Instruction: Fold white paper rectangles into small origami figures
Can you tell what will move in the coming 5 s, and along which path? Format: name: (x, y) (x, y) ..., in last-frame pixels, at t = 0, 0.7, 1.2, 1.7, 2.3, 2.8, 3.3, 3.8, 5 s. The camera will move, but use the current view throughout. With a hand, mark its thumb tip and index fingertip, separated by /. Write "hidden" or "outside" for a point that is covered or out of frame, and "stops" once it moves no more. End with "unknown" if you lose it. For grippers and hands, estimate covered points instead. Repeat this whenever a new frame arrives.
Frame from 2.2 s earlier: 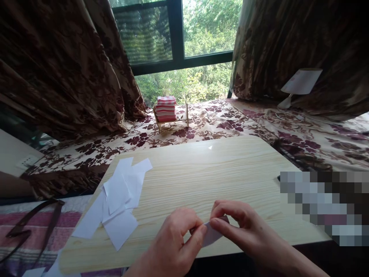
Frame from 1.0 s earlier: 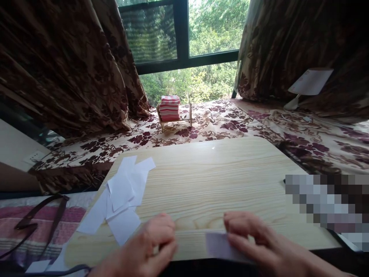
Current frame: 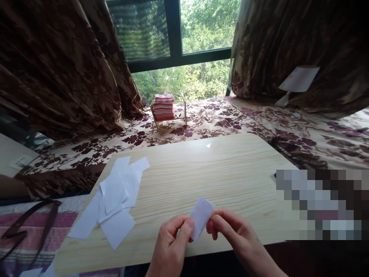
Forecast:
small white folded paper: (200, 218) (198, 222) (198, 223) (199, 223) (200, 221) (197, 224) (201, 231) (204, 239) (198, 222)
left hand: (194, 217)/(193, 240) (200, 229)/(201, 214) (200, 226)/(200, 212) (195, 212)/(201, 211) (194, 212)/(203, 216) (190, 208)/(202, 214) (194, 213)/(205, 220) (197, 215)/(203, 226) (191, 244)/(197, 227)
right hand: (211, 216)/(207, 232) (206, 218)/(209, 238) (205, 222)/(206, 240) (208, 220)/(208, 236) (206, 221)/(199, 201) (208, 222)/(198, 207) (213, 225)/(208, 228) (226, 243)/(223, 257) (205, 210)/(211, 218)

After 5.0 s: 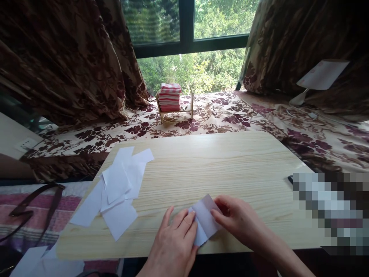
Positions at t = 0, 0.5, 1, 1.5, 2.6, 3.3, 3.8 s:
small white folded paper: (204, 220) (201, 225) (200, 227) (199, 228) (196, 231) (206, 238) (207, 237)
left hand: (196, 241)/(202, 224) (195, 241)/(204, 221) (196, 239)/(204, 220) (197, 240)/(203, 223) (187, 217)/(197, 208) (194, 233)/(202, 218) (198, 231)/(203, 217)
right hand: (212, 208)/(218, 217) (207, 211)/(202, 217) (208, 225)/(200, 220) (207, 229)/(201, 225) (208, 224)/(200, 224) (210, 222)/(203, 221) (218, 224)/(212, 224)

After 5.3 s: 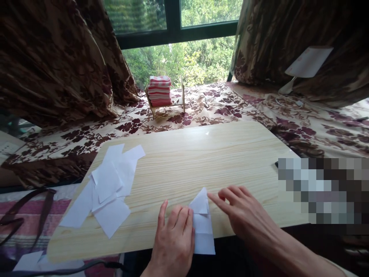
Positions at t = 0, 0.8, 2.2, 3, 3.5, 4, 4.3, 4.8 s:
small white folded paper: (202, 223) (203, 222) (202, 227) (209, 231) (202, 227) (199, 224) (199, 221) (203, 219)
left hand: (194, 224)/(197, 210) (198, 224)/(199, 206) (184, 215)/(190, 206) (193, 202)/(193, 216) (191, 197)/(195, 210) (190, 196)/(199, 200) (194, 205)/(199, 195) (190, 202)/(194, 197)
right hand: (224, 203)/(207, 196) (212, 218)/(202, 206) (200, 197)/(199, 199) (200, 197)/(199, 204) (203, 205)/(189, 205) (200, 210)/(185, 205) (203, 210)/(187, 204) (200, 194)/(200, 207)

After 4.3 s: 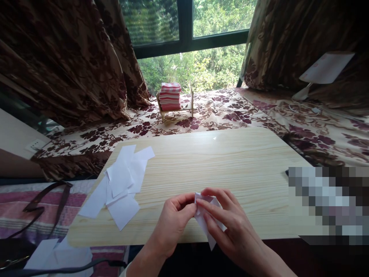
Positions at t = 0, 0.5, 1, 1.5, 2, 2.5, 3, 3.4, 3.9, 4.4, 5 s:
small white folded paper: (206, 220) (209, 219) (210, 217) (211, 217) (210, 217) (207, 215) (207, 217) (206, 214) (207, 217) (205, 218) (206, 229)
left hand: (201, 205)/(207, 196) (198, 202)/(201, 198) (202, 207)/(200, 209) (203, 208)/(201, 213) (202, 208)/(202, 215) (199, 208)/(202, 215) (199, 209)/(202, 217) (202, 213)/(203, 206) (201, 209)/(205, 219) (199, 205)/(204, 214) (200, 194)/(199, 205)
right hand: (210, 211)/(195, 203) (207, 195)/(206, 208) (208, 196)/(206, 207) (209, 195)/(207, 206) (209, 195)/(206, 205) (209, 198)/(205, 204) (207, 200)/(205, 209) (209, 197)/(206, 206) (207, 199)/(206, 209) (205, 195)/(204, 209) (206, 202)/(218, 222)

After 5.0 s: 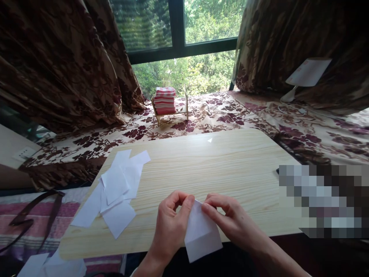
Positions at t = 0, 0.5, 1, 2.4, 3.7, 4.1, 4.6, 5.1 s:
small white folded paper: (201, 231) (191, 215) (214, 227) (203, 223) (197, 225) stops
left hand: (195, 196)/(195, 207) (177, 188)/(177, 195) (193, 214)/(194, 228) (192, 215)/(197, 216) (193, 223)/(198, 217) (192, 223)/(197, 218) (192, 222)/(196, 217) (195, 224)/(201, 217)
right hand: (201, 204)/(213, 223) (206, 194)/(202, 196) (197, 204)/(200, 212) (209, 209)/(203, 195) (202, 224)/(197, 227) (201, 226)/(198, 229) (204, 231)/(195, 227) (208, 235)/(195, 226)

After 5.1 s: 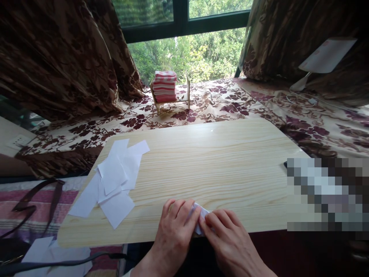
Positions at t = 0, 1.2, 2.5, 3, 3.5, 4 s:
small white folded paper: (200, 217) (203, 215) (206, 221) (203, 209) (197, 212) (200, 209)
left hand: (196, 218)/(202, 210) (196, 222)/(198, 209) (199, 210)/(201, 209) (198, 200)/(202, 216) (196, 195)/(203, 206) (198, 203)/(208, 199)
right hand: (209, 229)/(196, 219) (217, 213)/(206, 204) (212, 206)/(210, 205) (206, 197)/(205, 204) (206, 204)/(192, 202) (207, 207)/(193, 204)

